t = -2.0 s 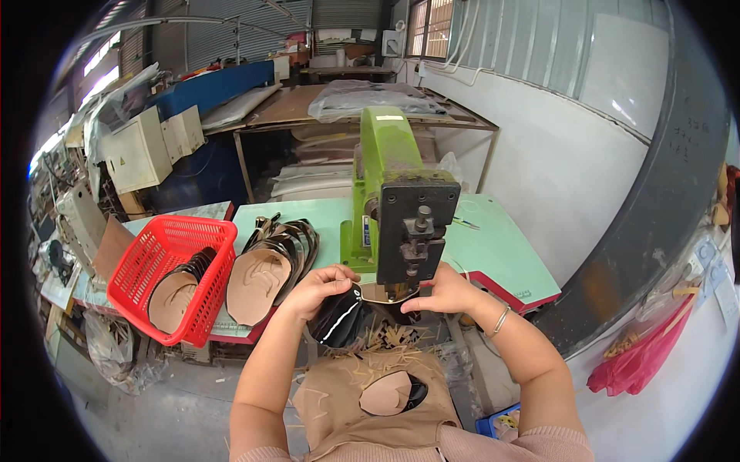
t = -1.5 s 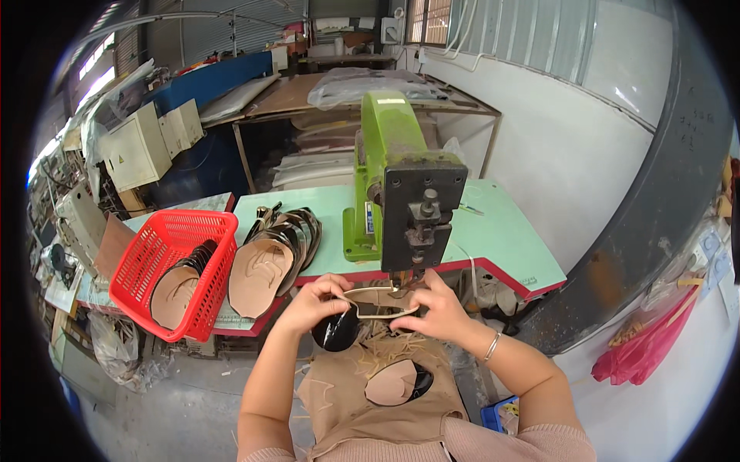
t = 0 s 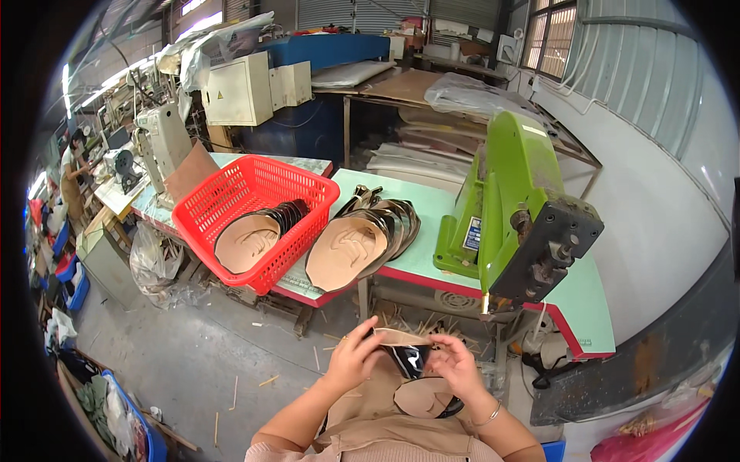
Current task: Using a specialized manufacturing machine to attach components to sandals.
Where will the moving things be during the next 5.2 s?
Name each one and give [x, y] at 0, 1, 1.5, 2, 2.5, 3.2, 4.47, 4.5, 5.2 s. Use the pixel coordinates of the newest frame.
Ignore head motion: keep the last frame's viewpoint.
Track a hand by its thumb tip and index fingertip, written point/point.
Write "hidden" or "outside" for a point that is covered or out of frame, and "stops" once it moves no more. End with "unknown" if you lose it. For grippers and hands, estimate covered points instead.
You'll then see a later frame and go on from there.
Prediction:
black patent sandal upper with beige lining: [404, 350] [384, 300] [340, 255] stops
black patent sandal upper with beige lining: [427, 397] [427, 397] [427, 395] [419, 395] [402, 374] [472, 321] [464, 314] [463, 315] [473, 308]
left hand: [381, 353]/[383, 334] [359, 318]/[360, 300] [318, 263]/[308, 244] [429, 413]/[440, 399] [411, 339]/[415, 333] [465, 325]/[460, 313] [460, 318]/[448, 307] [457, 316]/[445, 306] [453, 308]/[445, 302]
right hand: [428, 364]/[432, 342] [414, 358]/[422, 344] [430, 420]/[428, 408] [435, 416]/[434, 403] [432, 390]/[437, 383] [495, 325]/[497, 315] [489, 322]/[486, 302] [488, 322]/[484, 298] [483, 325]/[482, 281]

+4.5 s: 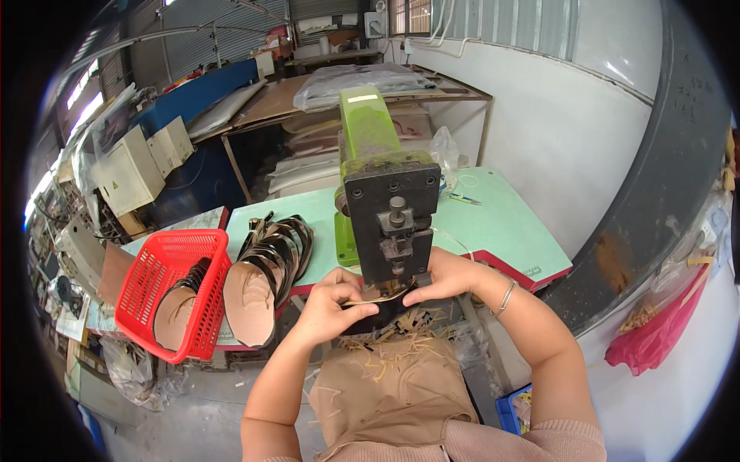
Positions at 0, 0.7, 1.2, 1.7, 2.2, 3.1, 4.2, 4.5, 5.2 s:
black patent sandal upper with beige lining: [379, 308] [385, 299] [393, 301] [386, 306] [395, 305] [382, 298] [419, 293] [409, 297] [398, 303]
left hand: [375, 312]/[360, 307] [369, 306]/[360, 302] [381, 311]/[374, 306] [351, 303]/[346, 304] [375, 308]/[366, 304] [397, 316]/[404, 304] [391, 315]/[391, 300] [377, 315]/[378, 299] [388, 308]/[377, 288]
right hand: [409, 304]/[397, 283] [403, 310]/[384, 269] [407, 309]/[396, 282] [393, 308]/[379, 270] [408, 306]/[385, 266] [399, 309]/[378, 266] [427, 290]/[401, 266] [420, 293]/[385, 271] [404, 293]/[386, 269]

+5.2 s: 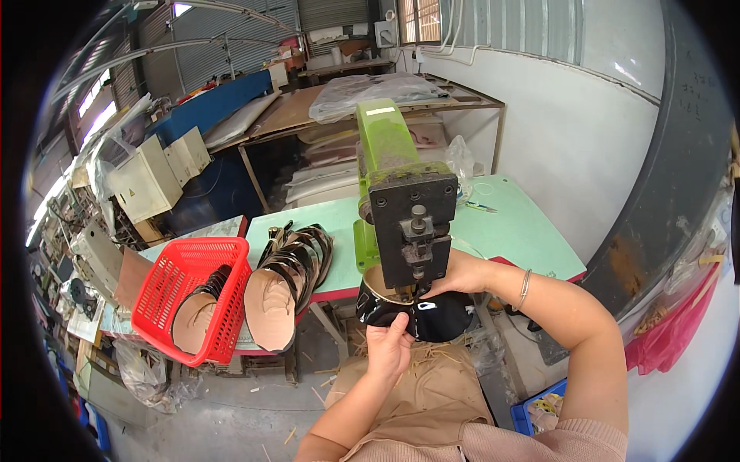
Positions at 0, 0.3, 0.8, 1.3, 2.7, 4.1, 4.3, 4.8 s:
black patent sandal upper with beige lining: [416, 310] [405, 312] [393, 322] [412, 328] [425, 318] [425, 322] [424, 323] [402, 326]
left hand: [405, 314]/[395, 295] [396, 312]/[391, 293] [385, 302]/[385, 289] [384, 323]/[382, 306] [406, 311]/[395, 314] [400, 312]/[393, 315] [396, 309]/[390, 313] [389, 294]/[386, 303]
right hand: [422, 300]/[404, 276] [428, 304]/[417, 285] [417, 316]/[423, 308] [409, 312]/[404, 281] [442, 295]/[438, 284] [426, 295]/[421, 285] [422, 292]/[417, 282] [425, 297]/[428, 285]

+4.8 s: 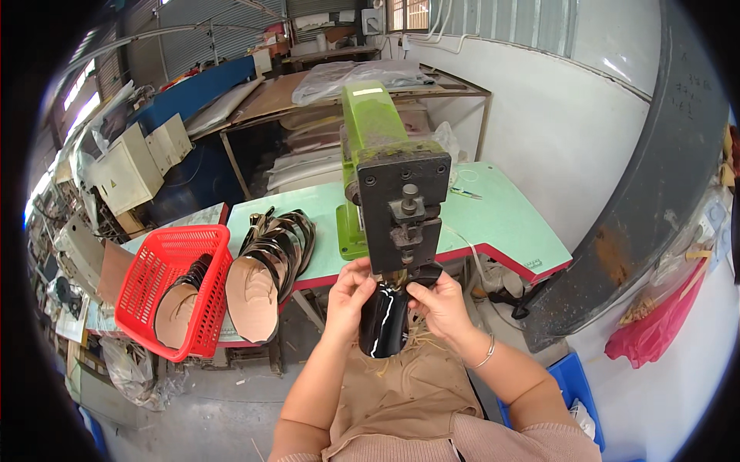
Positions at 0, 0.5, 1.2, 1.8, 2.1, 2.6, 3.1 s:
black patent sandal upper with beige lining: [387, 314] [368, 303] [373, 302] [397, 296] [390, 303] [391, 317] [257, 324]
left hand: [374, 281]/[370, 291] [374, 269]/[368, 272] [361, 303]/[364, 278] [382, 314]/[372, 305] [391, 308]/[378, 285] [380, 347]/[387, 299] [241, 328]/[236, 319]
right hand: [411, 284]/[413, 272] [400, 300]/[398, 287] [366, 314]/[365, 294] [417, 302]/[424, 284] [425, 297]/[432, 281] [406, 318]/[420, 306] [537, 291]/[523, 284]

